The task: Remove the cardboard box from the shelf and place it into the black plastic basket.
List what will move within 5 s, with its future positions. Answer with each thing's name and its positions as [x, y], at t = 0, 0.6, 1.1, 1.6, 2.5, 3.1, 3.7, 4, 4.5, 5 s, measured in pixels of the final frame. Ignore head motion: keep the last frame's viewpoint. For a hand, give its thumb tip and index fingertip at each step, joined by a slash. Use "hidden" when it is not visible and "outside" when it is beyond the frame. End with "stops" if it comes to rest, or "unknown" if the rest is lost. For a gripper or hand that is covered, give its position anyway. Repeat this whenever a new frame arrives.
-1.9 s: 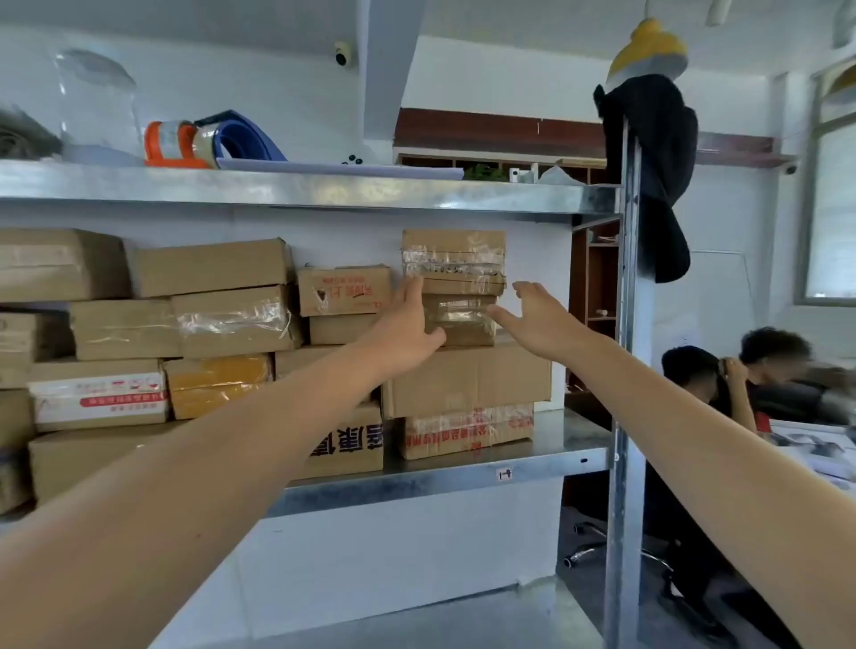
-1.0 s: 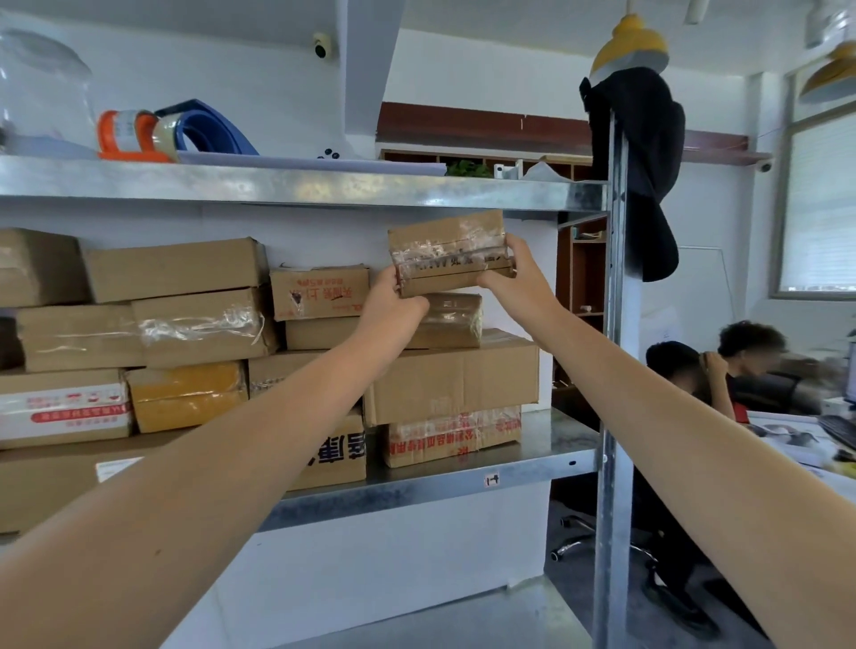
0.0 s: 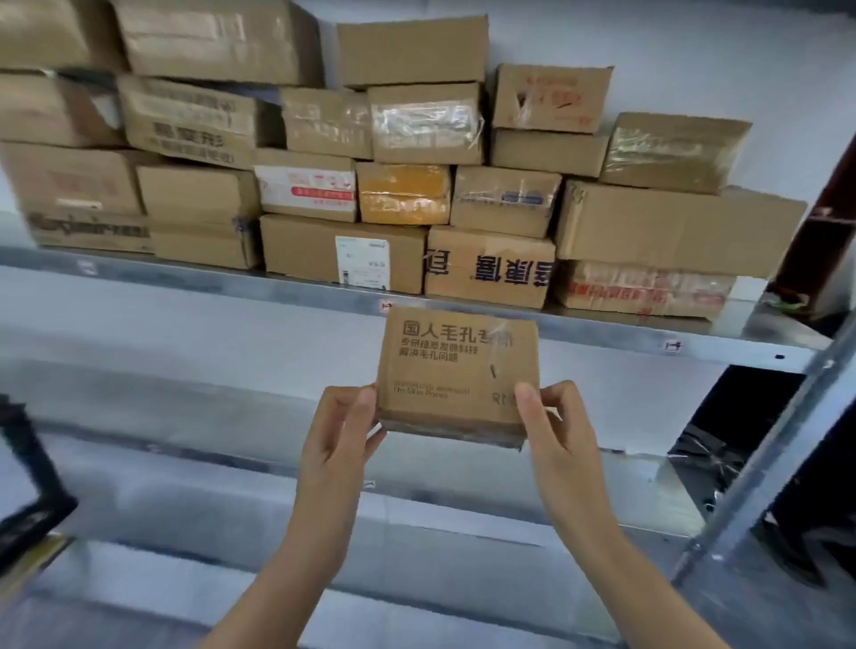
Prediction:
small taped cardboard box with black print and blue note: [457, 375] [137, 521] outside outside outside outside outside outside outside outside
left hand: [369, 392]/[384, 406] [26, 581]/[34, 537] outside outside outside outside outside outside outside outside
right hand: [525, 389]/[527, 412] [215, 509]/[226, 487] outside/[5, 568] outside outside outside outside outside outside outside

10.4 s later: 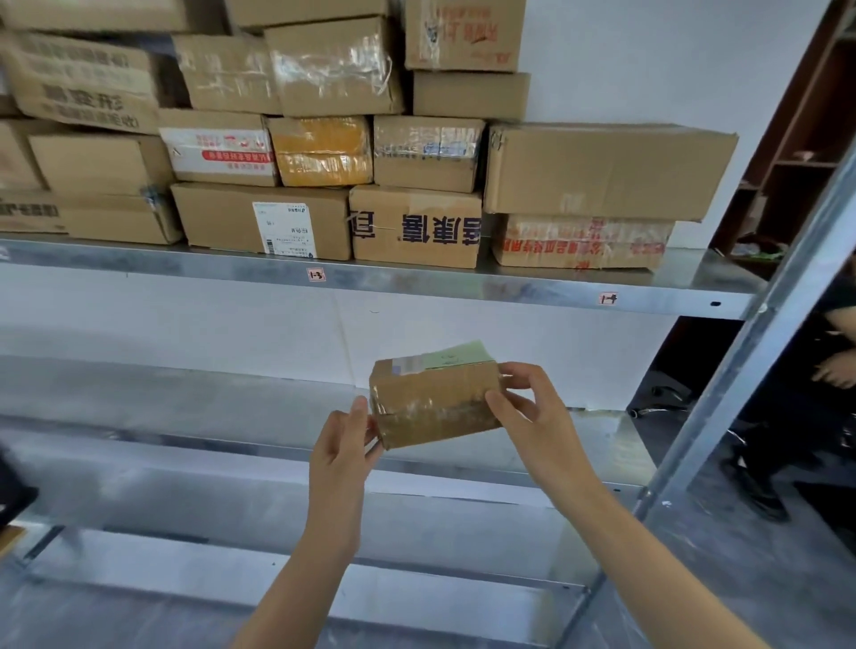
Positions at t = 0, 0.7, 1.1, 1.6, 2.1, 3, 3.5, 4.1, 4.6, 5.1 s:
small cardboard box with green note: [435, 397] [397, 420] [330, 425] outside outside outside outside outside outside outside
left hand: [361, 402]/[374, 427] [345, 411]/[327, 429] [282, 391]/[293, 391] outside outside outside outside outside outside outside
right hand: [489, 387]/[495, 367] [448, 396]/[454, 394] [355, 422]/[348, 428] [38, 441]/[60, 456] outside outside outside outside outside outside

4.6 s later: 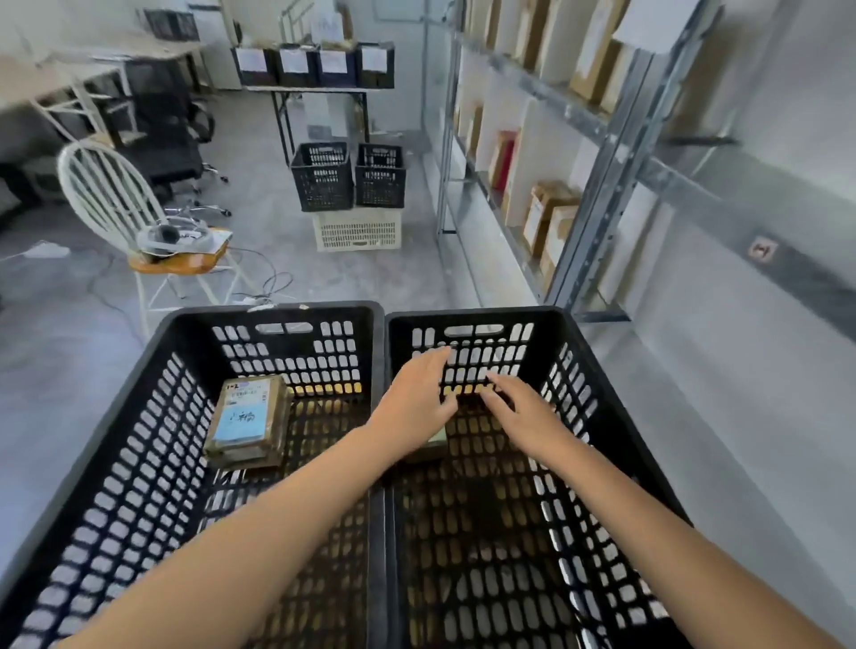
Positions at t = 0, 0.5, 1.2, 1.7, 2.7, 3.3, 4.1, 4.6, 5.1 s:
left hand: [454, 391]/[446, 345] [452, 418]/[452, 343] unknown
right hand: [481, 389]/[487, 372] [542, 436]/[561, 396] unknown

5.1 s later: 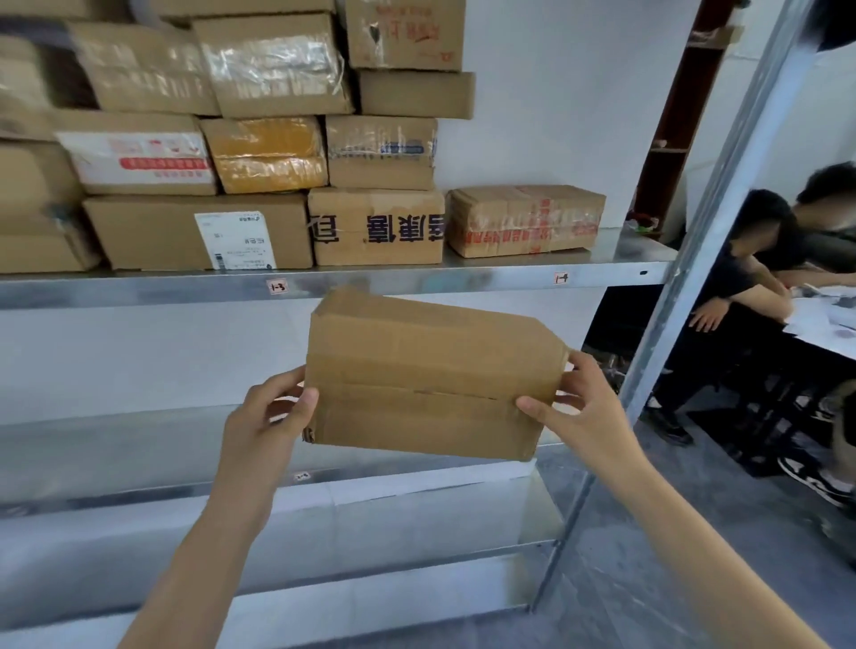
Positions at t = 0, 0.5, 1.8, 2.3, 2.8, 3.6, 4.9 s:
large flat cardboard box with blue note: [431, 377] [365, 395] outside hidden hidden outside outside
left hand: [314, 390]/[317, 372] [226, 438]/[247, 449] outside unknown
right hand: [517, 403]/[546, 359] [515, 368]/[484, 400] [141, 465]/[134, 484] outside outside outside outside

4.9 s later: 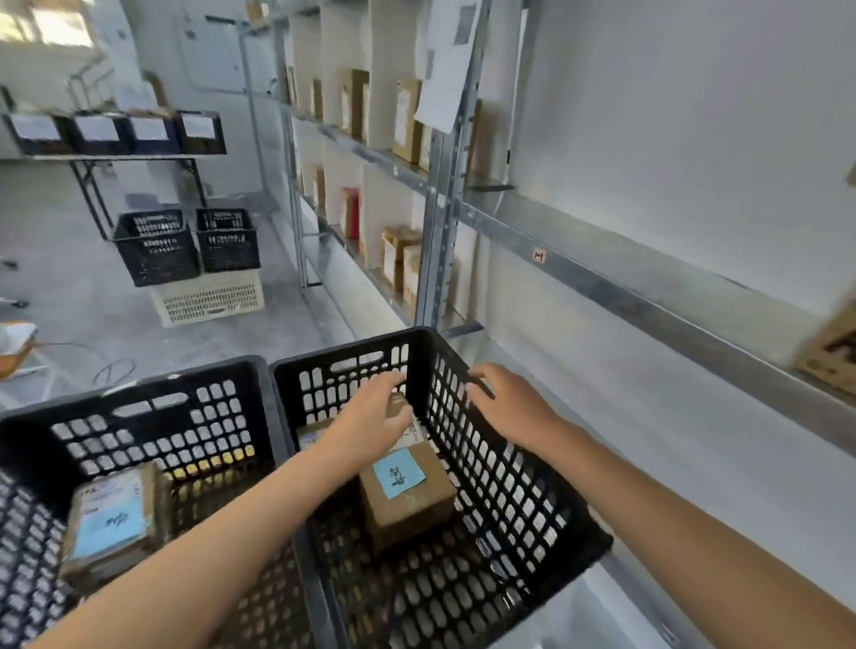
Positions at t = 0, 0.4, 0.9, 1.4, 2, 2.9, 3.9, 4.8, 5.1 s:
left hand: [412, 405]/[403, 370] [530, 482]/[529, 414] unknown
right hand: [467, 384]/[466, 376] [643, 500]/[652, 443] unknown

